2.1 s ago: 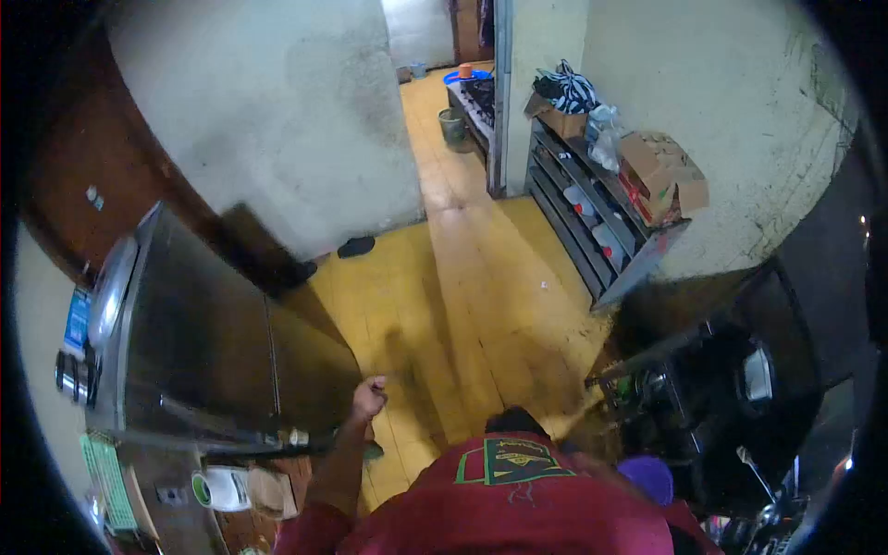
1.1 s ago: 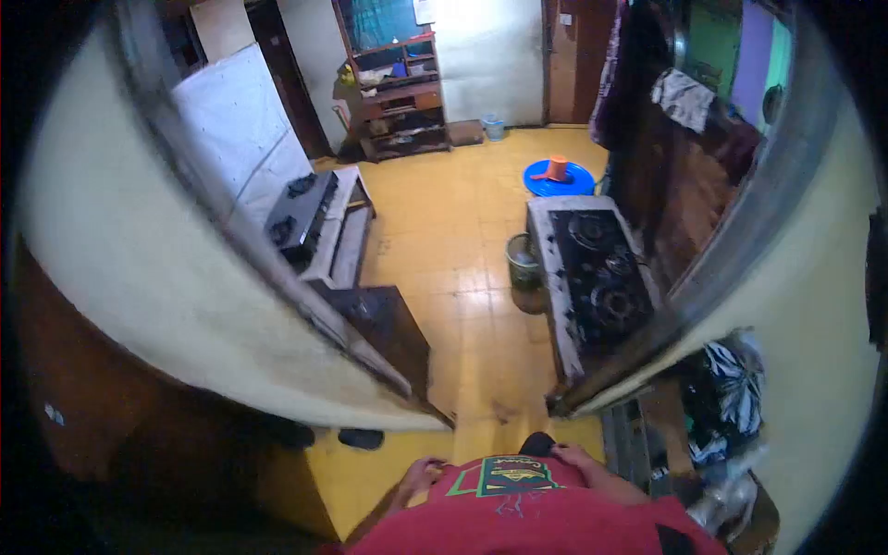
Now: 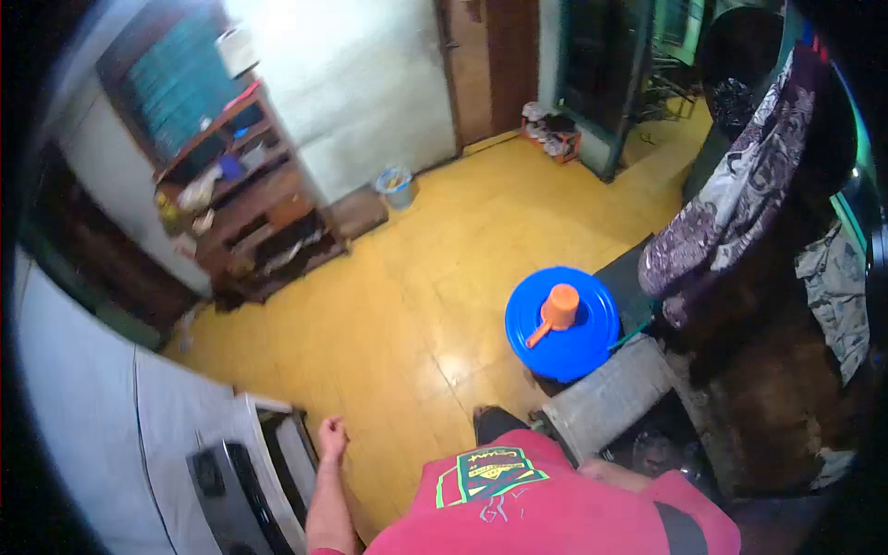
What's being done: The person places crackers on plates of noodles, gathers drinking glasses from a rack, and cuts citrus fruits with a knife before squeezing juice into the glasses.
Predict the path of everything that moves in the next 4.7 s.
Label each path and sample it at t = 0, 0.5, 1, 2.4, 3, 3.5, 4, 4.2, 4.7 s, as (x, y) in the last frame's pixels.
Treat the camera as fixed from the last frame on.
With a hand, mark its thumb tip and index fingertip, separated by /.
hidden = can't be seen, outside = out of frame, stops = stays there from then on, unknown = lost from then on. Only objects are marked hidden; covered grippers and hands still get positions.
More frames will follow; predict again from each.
left hand: (343, 425)/(344, 421) (408, 275)/(411, 277) (479, 148)/(477, 151) (642, 112)/(640, 114) (640, 98)/(638, 99) (638, 88)/(635, 90) (613, 77)/(614, 80) (611, 63)/(611, 65) (620, 37)/(620, 37)
right hand: (577, 474)/(578, 478) (533, 258)/(533, 263) (565, 255)/(564, 261) (691, 143)/(691, 148) (684, 98)/(681, 99) (665, 63)/(665, 65) (635, 28)/(635, 30) (634, 29)/(635, 29) (643, 30)/(645, 28)

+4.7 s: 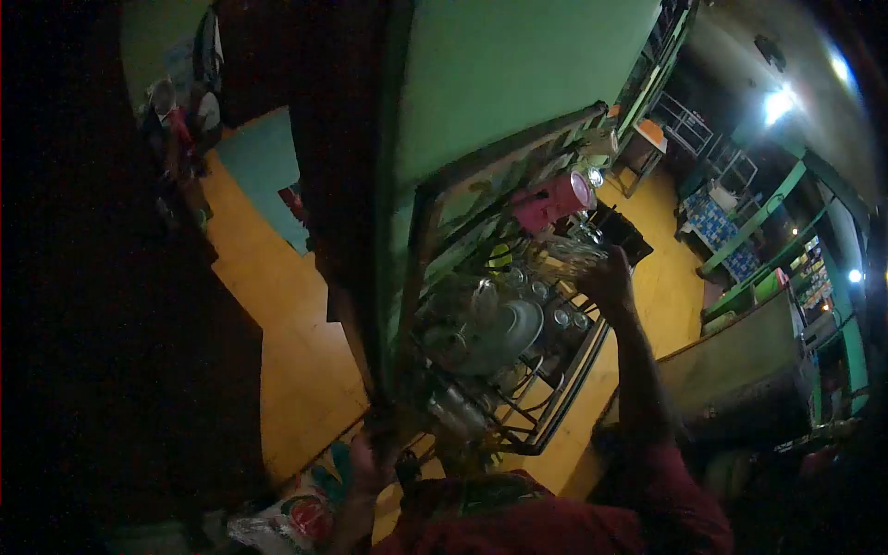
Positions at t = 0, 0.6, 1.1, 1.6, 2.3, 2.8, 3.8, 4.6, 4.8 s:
clear glass mug: (572, 253) (567, 433) (589, 436) (595, 363) (646, 319) (607, 339) (633, 307) (631, 304) (636, 297)
clear glass mug: hidden (585, 194) (585, 194) (588, 190) (651, 309) (624, 324) hidden hidden hidden
clear glass mug: hidden hidden hidden hidden (596, 180) (596, 180) (653, 288) hidden hidden
left hand: (391, 438)/(393, 427) (581, 450)/(577, 443) (611, 452)/(614, 451) (613, 372)/(613, 369) (666, 323)/(657, 313) (622, 343)/(624, 343) (658, 314)/(653, 306) (642, 302)/(633, 307) (649, 298)/(641, 300)
right hand: (576, 280)/(595, 248) (604, 401)/(577, 415) (650, 345)/(642, 340) (584, 209)/(587, 184) (668, 296)/(652, 303) (623, 305)/(622, 327) (661, 272)/(649, 280) (601, 247)/(590, 258) (593, 237)/(583, 242)

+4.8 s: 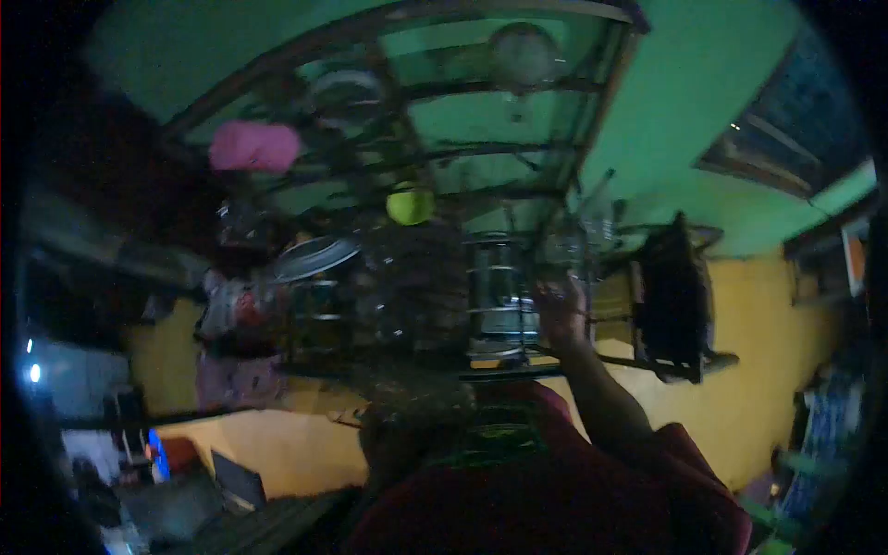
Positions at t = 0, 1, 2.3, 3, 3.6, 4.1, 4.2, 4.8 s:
clear glass mug: (402, 391) (340, 358) (268, 363) (713, 441) (800, 466) (771, 531) (768, 537) hidden
clear glass mug: (563, 257) (437, 410) hidden hidden hidden hidden hidden hidden
clear glass mug: hidden hidden (345, 238) (710, 516) (724, 541) outside stops
left hand: (407, 416)/(411, 404) (402, 401)/(395, 376) (294, 397)/(285, 380) (686, 447)/(691, 425) (788, 466)/(793, 463) (764, 527)/(766, 528) (762, 534)/(764, 535) outside
right hand: (573, 275)/(555, 270) (469, 429)/(460, 349) (331, 246)/(329, 201) (698, 547)/(720, 505) (731, 536)/(727, 543) outside outside outside

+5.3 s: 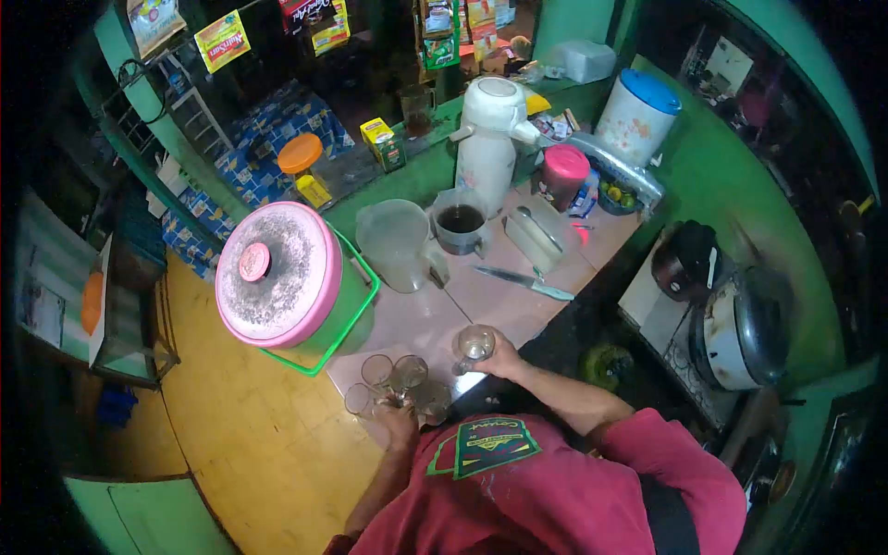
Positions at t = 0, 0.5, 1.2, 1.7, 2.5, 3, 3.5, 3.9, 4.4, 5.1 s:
clear glass mug: (379, 375) (394, 322) (397, 332) stops
clear glass mug: (475, 345) (470, 295) stops
long metal spoon: (540, 229) (540, 229) (532, 226) (575, 227) (567, 236) (574, 244) stops
yellowish citrus fruit: hidden hidden hidden hidden hidden (612, 189) (625, 217) (621, 206) (603, 237) (597, 273)
left hand: (410, 399)/(404, 393) (428, 342)/(423, 338) (441, 348)/(420, 339) (417, 355)/(422, 348) (442, 393)/(447, 391) (529, 316)/(537, 318) (622, 215)/(619, 217) (623, 203)/(614, 204) (612, 234)/(598, 233) (593, 260)/(585, 256)
right hand: (471, 365)/(476, 331) (471, 313)/(477, 279) (547, 235)/(552, 230) (579, 227)/(583, 225) (580, 243)/(578, 242) (616, 192)/(614, 188) (631, 223)/(621, 206) (608, 187)/(607, 183) (601, 187)/(603, 176) (612, 264)/(594, 245)

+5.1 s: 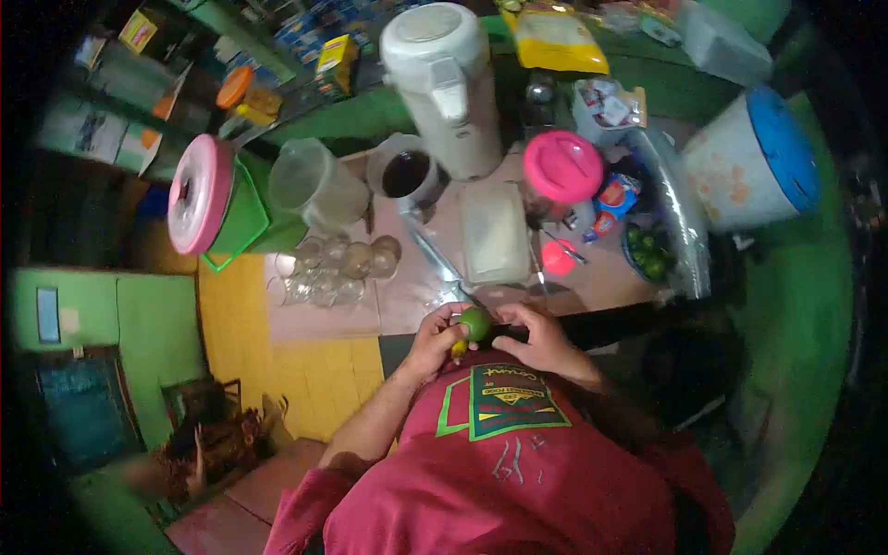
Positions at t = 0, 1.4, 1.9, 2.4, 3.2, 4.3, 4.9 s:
kitchen knife with pale handle: (441, 265) (425, 314) (429, 314) (434, 312) (446, 312) (420, 298) (420, 305)
yellowish citrus fruit: (459, 347) (401, 310) (401, 310) (400, 310) (401, 307) (412, 300) (415, 302)
green citrus fruit: (475, 323) (413, 303) (417, 302) (413, 303) (448, 286) stops
left hand: (467, 329)/(473, 313) (409, 313)/(402, 303) (409, 315)/(405, 303) (407, 313)/(401, 298) (415, 314)/(408, 299) (406, 310)/(399, 299) (406, 310)/(401, 306)
right hand: (497, 348)/(501, 308) (426, 360)/(434, 344) (427, 357)/(432, 341) (433, 360)/(440, 343) (455, 358)/(460, 346) (421, 352)/(428, 337) (418, 347)/(425, 340)

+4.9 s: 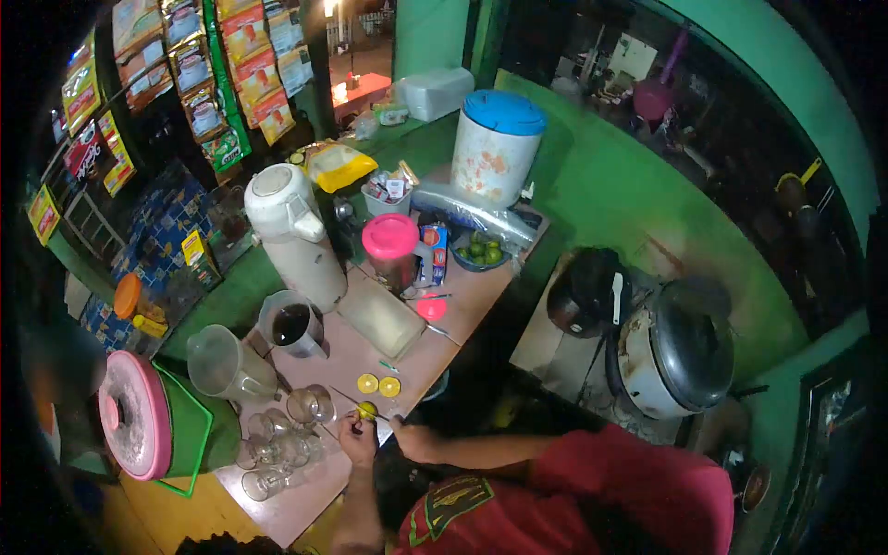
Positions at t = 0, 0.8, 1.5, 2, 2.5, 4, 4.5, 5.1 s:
kitchen knife with pale handle: (372, 412) (439, 397) (489, 323) (467, 296) stops
yellowish citrus fruit: (366, 411) (366, 406) (366, 406) (366, 406) (366, 406) (251, 495) stops
small metal strainer: hidden hidden hidden (480, 246) (462, 238) (245, 493) (241, 500) (244, 502)
left hand: (366, 420)/(359, 419) (355, 434)/(341, 425) (415, 482)/(415, 483) (428, 463)/(432, 466) (410, 485)/(419, 483) (251, 511)/(260, 508) (250, 512)/(257, 515) (250, 517)/(257, 515)
right hand: (398, 434)/(398, 426) (463, 426)/(459, 420) (508, 346)/(509, 332) (480, 254)/(483, 244) (491, 240)/(489, 237) (254, 503)/(236, 489) (257, 502)/(242, 491) (250, 506)/(240, 500)

